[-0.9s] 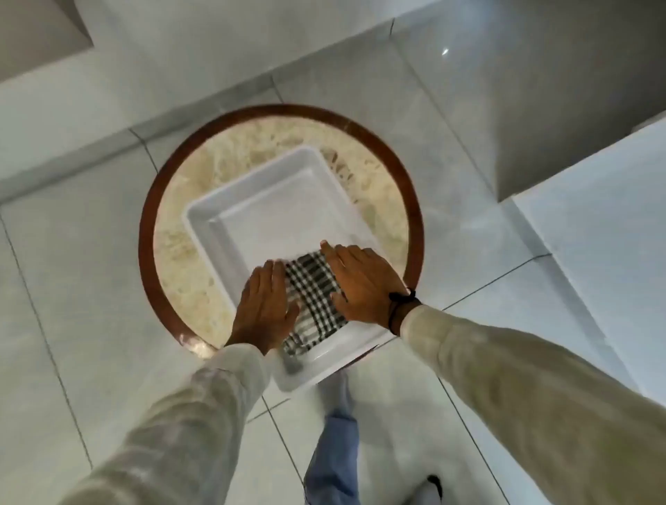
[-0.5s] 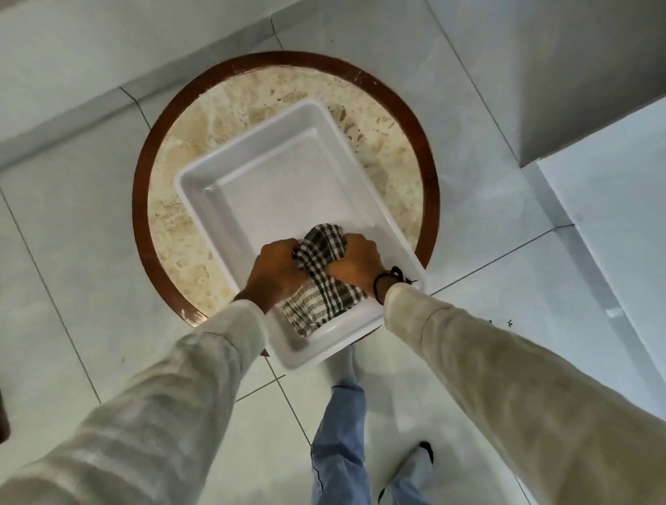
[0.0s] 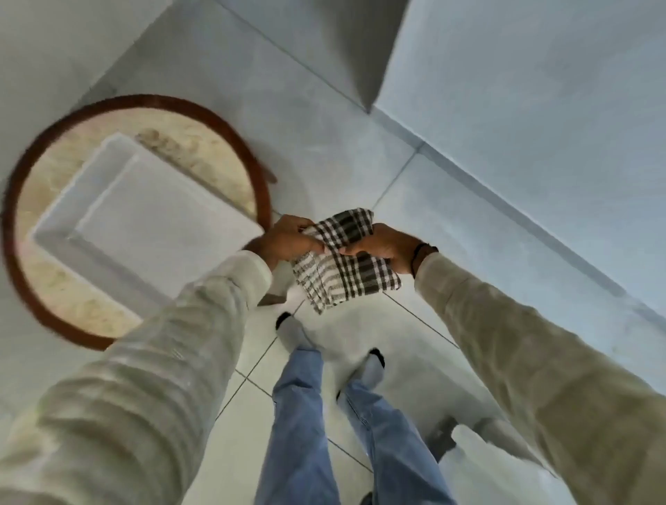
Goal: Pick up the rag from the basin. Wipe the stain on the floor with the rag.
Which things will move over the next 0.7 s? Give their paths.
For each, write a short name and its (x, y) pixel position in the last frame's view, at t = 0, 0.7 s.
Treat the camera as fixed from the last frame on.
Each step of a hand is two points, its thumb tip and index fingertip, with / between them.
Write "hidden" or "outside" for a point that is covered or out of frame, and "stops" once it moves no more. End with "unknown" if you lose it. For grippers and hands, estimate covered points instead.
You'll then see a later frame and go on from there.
black and white checkered rag: (343, 260) (430, 282)
left hand: (324, 256)/(321, 242) (371, 267)/(373, 254)
right hand: (339, 255)/(343, 245) (423, 287)/(420, 292)

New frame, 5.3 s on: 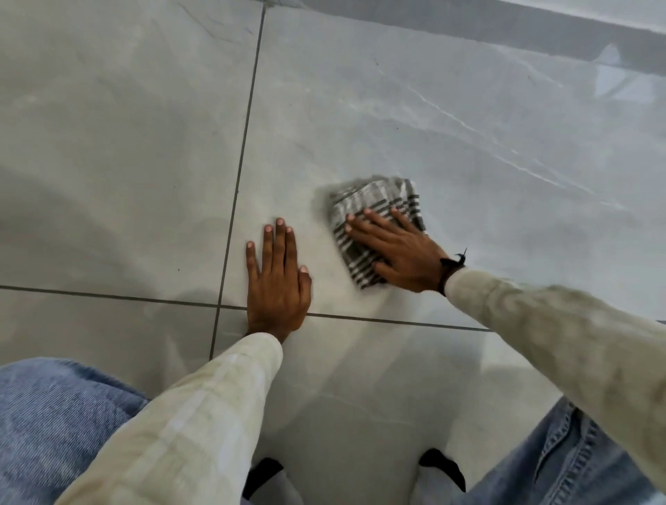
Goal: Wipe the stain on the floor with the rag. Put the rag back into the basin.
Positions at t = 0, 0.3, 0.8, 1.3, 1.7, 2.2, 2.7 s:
black and white checkered rag: (376, 227) (349, 237) (374, 267) (363, 308) hidden hidden hidden
left hand: (297, 267)/(282, 228) (297, 267)/(283, 227) (298, 268)/(285, 228) (313, 256)/(315, 263) unknown
right hand: (379, 264)/(351, 227) (352, 273)/(327, 239) (348, 319)/(350, 262) (367, 260)/(335, 292) unknown

